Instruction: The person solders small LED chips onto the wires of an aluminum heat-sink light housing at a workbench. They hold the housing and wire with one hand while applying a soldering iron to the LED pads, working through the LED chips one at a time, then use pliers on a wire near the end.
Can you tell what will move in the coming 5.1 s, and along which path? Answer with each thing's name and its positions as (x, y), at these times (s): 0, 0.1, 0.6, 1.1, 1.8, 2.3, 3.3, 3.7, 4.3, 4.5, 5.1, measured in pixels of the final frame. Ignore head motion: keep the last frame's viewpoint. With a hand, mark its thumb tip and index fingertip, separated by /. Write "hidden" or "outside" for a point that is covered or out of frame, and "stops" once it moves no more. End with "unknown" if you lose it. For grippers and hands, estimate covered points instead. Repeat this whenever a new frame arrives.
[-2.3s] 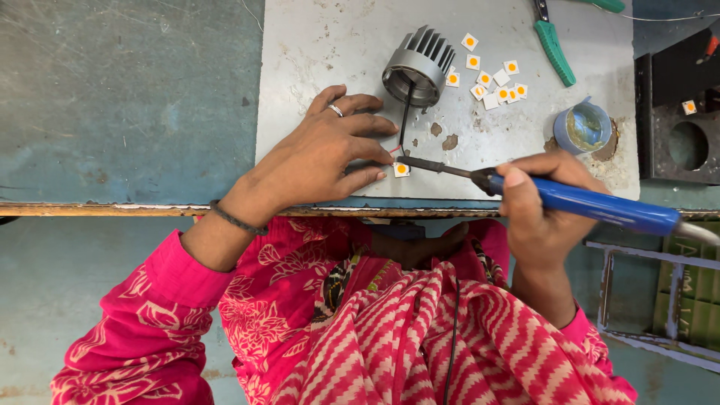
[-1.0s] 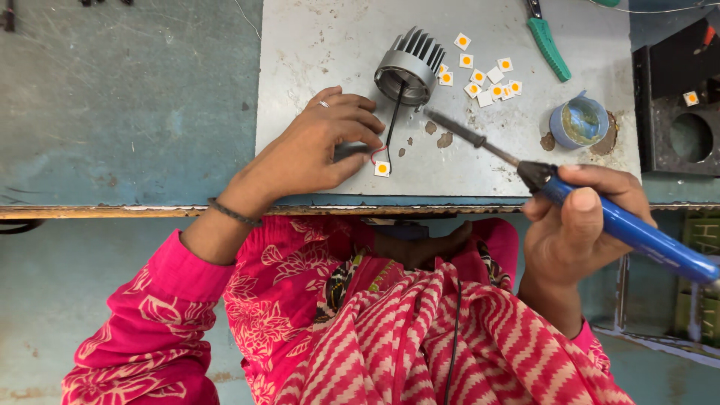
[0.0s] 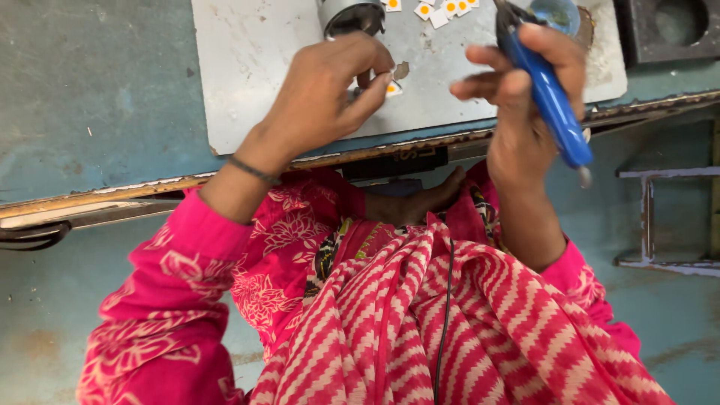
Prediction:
blue soldering iron: (531, 65) (521, 59) (487, 57) (472, 46) (471, 54) (469, 53) (474, 49) (478, 57) (569, 175) (549, 180) (535, 166)
finned aluminum light housing with wire: (351, 13) (350, 18) outside outside outside outside outside (362, 8) (360, 34) (351, 37) (369, 7)
white and yellow LED chip: (391, 88) (403, 110) (422, 88) (418, 63) (412, 58) (414, 59) (416, 67) (425, 93) (429, 115) (427, 101) hidden
left hand: (382, 80)/(375, 75) (403, 82)/(395, 79) (410, 92)/(412, 84) (406, 90)/(406, 80) (407, 89)/(408, 78) (407, 93)/(406, 79) (410, 86)/(408, 74) (416, 91)/(412, 84) (424, 115)/(420, 110) (423, 109)/(416, 105) (422, 100)/(414, 101)
right hand: (518, 83)/(533, 31) (497, 76)/(518, 31) (439, 99)/(476, 54) (427, 93)/(462, 48) (426, 92)/(460, 54) (425, 92)/(458, 53) (427, 90)/(463, 49) (430, 96)/(465, 61) (600, 185)/(572, 156) (583, 182)/(556, 165) (567, 169)/(541, 152)

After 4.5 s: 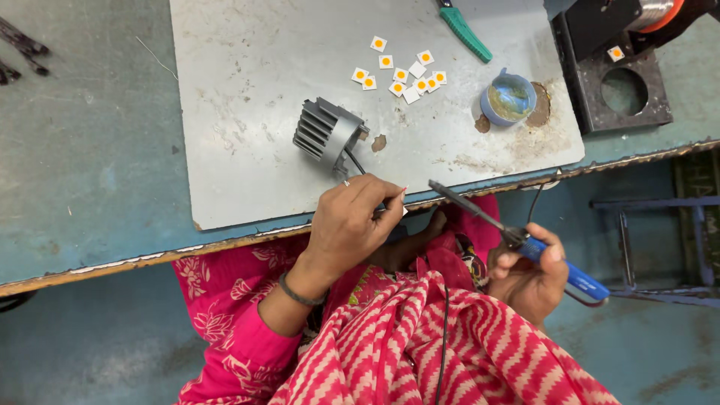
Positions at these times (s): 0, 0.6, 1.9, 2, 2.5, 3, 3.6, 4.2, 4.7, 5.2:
blue soldering iron: (529, 247) (514, 235) (524, 221) (519, 219) (504, 202) (503, 207) (482, 239) (518, 230) (507, 183) (499, 195)
finned aluminum light housing with wire: (328, 133) (344, 106) (345, 105) (346, 101) (349, 100) (349, 101) (347, 101) (347, 102) (334, 114) (346, 116)
white and yellow LED chip: (404, 210) hidden hidden hidden hidden hidden hidden (354, 214) (373, 208) (372, 223)
left hand: (401, 196)/(395, 194) (400, 188)/(392, 191) (358, 197)/(355, 191) (356, 200)/(354, 193) (344, 205)/(341, 198) (347, 204)/(342, 199) (342, 214)/(347, 194) (361, 199)/(359, 193) (371, 189)/(367, 184) (373, 194)/(364, 192)
right hand: (560, 251)/(533, 233) (544, 239)/(518, 222) (539, 221)/(514, 205) (528, 216)/(505, 201) (487, 191)/(475, 183) (466, 198)/(459, 186) (447, 231)/(448, 218) (493, 219)/(492, 210) (492, 197)/(495, 169) (484, 215)/(495, 176)

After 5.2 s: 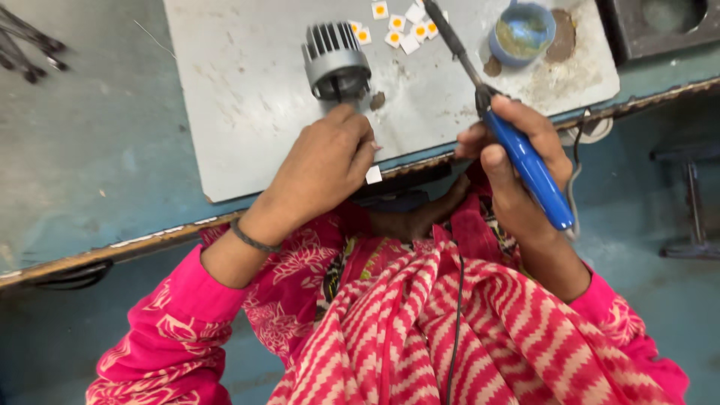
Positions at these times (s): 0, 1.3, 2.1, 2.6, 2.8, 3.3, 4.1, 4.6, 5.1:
blue soldering iron: (504, 129) (523, 108) (535, 107) (517, 113) (516, 117) (532, 96) (410, 105) (448, 89) (554, 101)
finned aluminum light housing with wire: (336, 61) (340, 66) (341, 66) (340, 66) (340, 62) (338, 54) (331, 46) (332, 46) (331, 58)
white and yellow LED chip: (374, 174) (375, 177) (375, 176) (373, 176) (371, 176) (369, 170) (371, 162) (367, 161) (382, 150)
left hand: (372, 143)/(363, 143) (370, 143)/(363, 142) (369, 144)/(361, 141) (368, 146)/(360, 144) (367, 144)/(360, 143) (369, 146)/(361, 140) (371, 142)/(365, 132) (368, 138)/(362, 132) (372, 119)/(369, 115)
right hand: (487, 152)/(500, 108) (475, 103)/(471, 107) (484, 102)/(480, 109) (472, 111)/(469, 115) (473, 117)/(467, 118) (509, 92)/(500, 81) (393, 139)/(396, 107) (415, 120)/(429, 87) (521, 109)/(542, 78)

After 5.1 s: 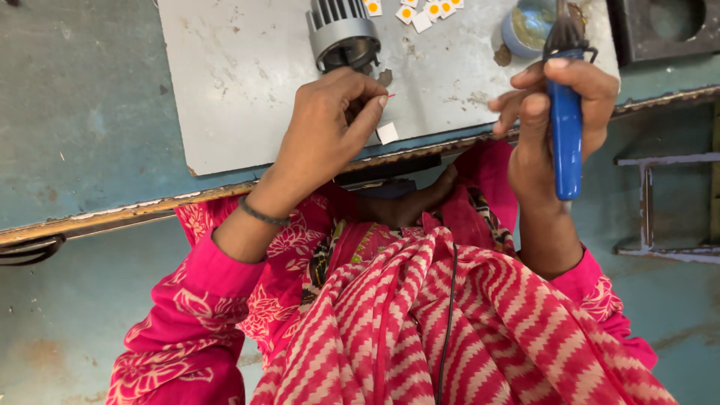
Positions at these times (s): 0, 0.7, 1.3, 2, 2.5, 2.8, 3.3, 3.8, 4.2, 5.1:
blue soldering iron: (565, 96) (585, 33) (529, 38) (517, 49) (510, 54) (518, 44) (534, 31) (608, 27) (511, 47) (449, 88)
finned aluminum light housing with wire: (343, 32) (356, 28) (353, 18) (356, 10) (358, 12) (357, 12) (358, 11) (354, 14) (365, 18) (352, 25)
white and yellow LED chip: (387, 133) (407, 124) (409, 97) (413, 100) (416, 101) (412, 94) (410, 90) (418, 96) (436, 86) (397, 125)
small blue flux cup: (529, 28) (535, 30) (450, 80) (440, 88) (436, 90) (440, 88) (445, 82) (518, 53) stops
left hand: (380, 100)/(376, 96) (401, 99)/(393, 100) (402, 83)/(397, 79) (410, 81)/(403, 73) (412, 82)/(404, 76) (409, 74)/(402, 69) (407, 71)/(402, 64) (398, 71)/(395, 68) (407, 67)/(405, 67) (389, 93)/(390, 79)
right hand: (534, 101)/(554, 72) (505, 76)/outside (440, 96)/(512, 37) (429, 95)/(493, 59) (428, 99)/(489, 61) (429, 99)/(496, 52) (435, 95)/(514, 36) (491, 69)/(581, 26) (434, 100)/(499, 52) (407, 124)/(437, 88)

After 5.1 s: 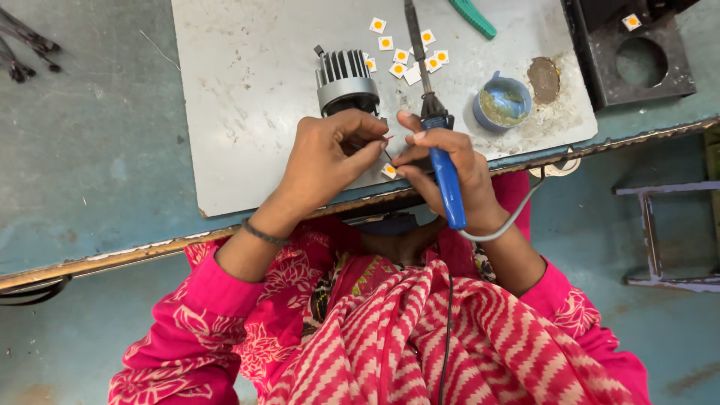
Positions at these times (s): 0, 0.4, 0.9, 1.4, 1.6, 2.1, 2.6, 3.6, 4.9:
blue soldering iron: (436, 137) (429, 136) (422, 124) (417, 119) (416, 121) (422, 122) (423, 118) stops
finned aluminum light housing with wire: (345, 83) (346, 80) (345, 74) stops
white and yellow LED chip: (389, 171) (386, 167) (383, 157) (382, 146) (380, 148) (386, 147) (383, 143) stops
left hand: (381, 142)/(382, 129) (377, 146)/(380, 137) (371, 148)/(369, 144) (369, 155)/(365, 150) (366, 154)/(363, 149) (374, 153)/(369, 146) (375, 150)/(370, 145) (367, 142)/(361, 137) (370, 139)/(363, 136)
right hand: (399, 170)/(425, 138) (391, 176)/(415, 141) (381, 166)/(410, 121) (378, 155)/(406, 120) (382, 156)/(405, 123) (389, 155)/(412, 124) stops

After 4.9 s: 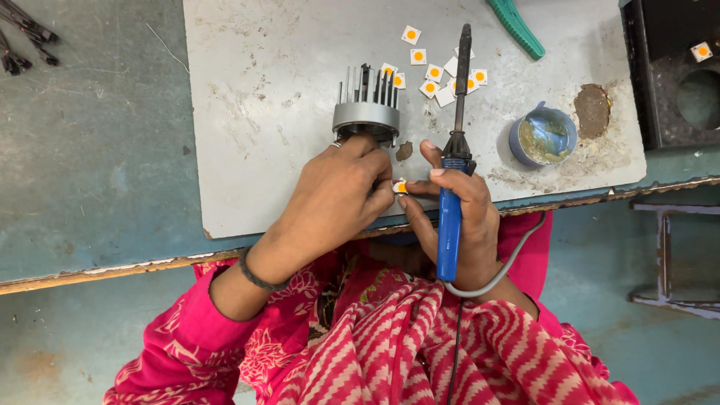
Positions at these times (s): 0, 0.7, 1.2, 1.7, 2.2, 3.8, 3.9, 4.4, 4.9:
blue soldering iron: (453, 169) (457, 170) (453, 168) (462, 154) (462, 165) hidden (612, 40) (646, 55) (679, 139)
finned aluminum light housing with wire: (367, 107) (374, 100) (374, 98) (387, 91) (381, 100) (355, 110) stops
white and yellow LED chip: (399, 187) (402, 186) (400, 186) (410, 175) (406, 184) (386, 196) stops
thin solder wire strand: hidden hidden hidden outside outside hidden hidden (568, 81) (637, 31)
left hand: (387, 184)/(379, 179) (390, 181)/(379, 173) (387, 179)/(379, 172) (401, 173)/(389, 164) (399, 179)/(391, 170) (377, 186)/(367, 184) stops
right hand: (404, 199)/(437, 177) (404, 199)/(440, 178) (403, 199)/(437, 176) (408, 190)/(447, 160) (407, 195)/(447, 168) unknown

